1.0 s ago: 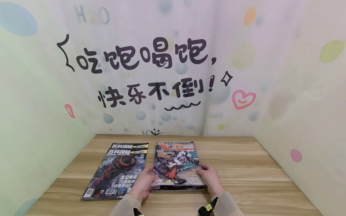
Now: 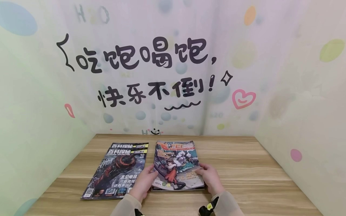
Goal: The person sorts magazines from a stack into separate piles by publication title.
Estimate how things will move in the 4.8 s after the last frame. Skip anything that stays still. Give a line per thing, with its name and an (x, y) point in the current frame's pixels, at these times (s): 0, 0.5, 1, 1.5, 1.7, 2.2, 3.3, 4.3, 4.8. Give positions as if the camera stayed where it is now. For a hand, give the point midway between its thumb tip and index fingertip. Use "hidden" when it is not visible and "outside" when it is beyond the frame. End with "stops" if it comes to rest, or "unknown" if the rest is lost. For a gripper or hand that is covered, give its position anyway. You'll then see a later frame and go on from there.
colorful comic magazine with orange title: (177, 164) (176, 164) (176, 164) (176, 163) (177, 163) (183, 161) (208, 159) (227, 163) (228, 163)
left hand: (155, 167) (155, 169) (155, 170) (154, 170) (155, 169) (160, 168) (187, 164) (206, 167) (211, 171)
right hand: (197, 167) (197, 168) (198, 168) (198, 167) (199, 167) (204, 164) (228, 162) (247, 167) (249, 165)

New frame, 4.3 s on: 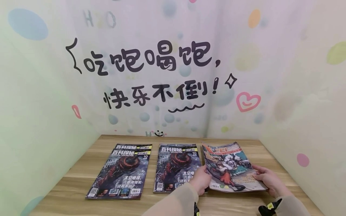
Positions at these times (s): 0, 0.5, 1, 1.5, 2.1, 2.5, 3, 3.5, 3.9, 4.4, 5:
left hand: (209, 170) (214, 174) (215, 178) (215, 176) (197, 169) (184, 166) (171, 164) (162, 166) (160, 169) (159, 171) (159, 172)
right hand: (251, 171) (254, 169) (255, 171) (256, 169) (230, 163) (212, 163) (203, 167) (201, 168) (200, 169) stops

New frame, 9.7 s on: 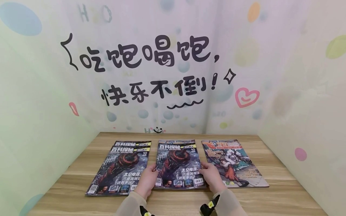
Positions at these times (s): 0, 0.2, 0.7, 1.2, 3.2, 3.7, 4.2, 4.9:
dark science magazine with red machine cover: (178, 163) (178, 163) (178, 162) (175, 161) (119, 175) (116, 177) stops
right hand: (200, 165) (200, 166) (200, 165) (195, 163) (142, 181) (139, 183) (139, 183) (158, 174)

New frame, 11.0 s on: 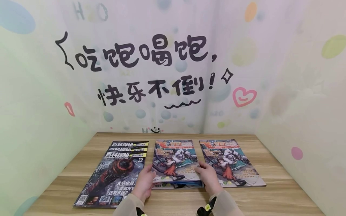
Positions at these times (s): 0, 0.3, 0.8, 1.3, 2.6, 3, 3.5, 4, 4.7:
colorful comic magazine with orange title: (176, 159) (176, 159) (176, 158) (176, 159) (176, 160) (177, 159) (187, 160) (200, 162) (223, 165)
right hand: (197, 164) (197, 162) (197, 161) (196, 164) (198, 166) (199, 165) (208, 165) (223, 166) (242, 168)

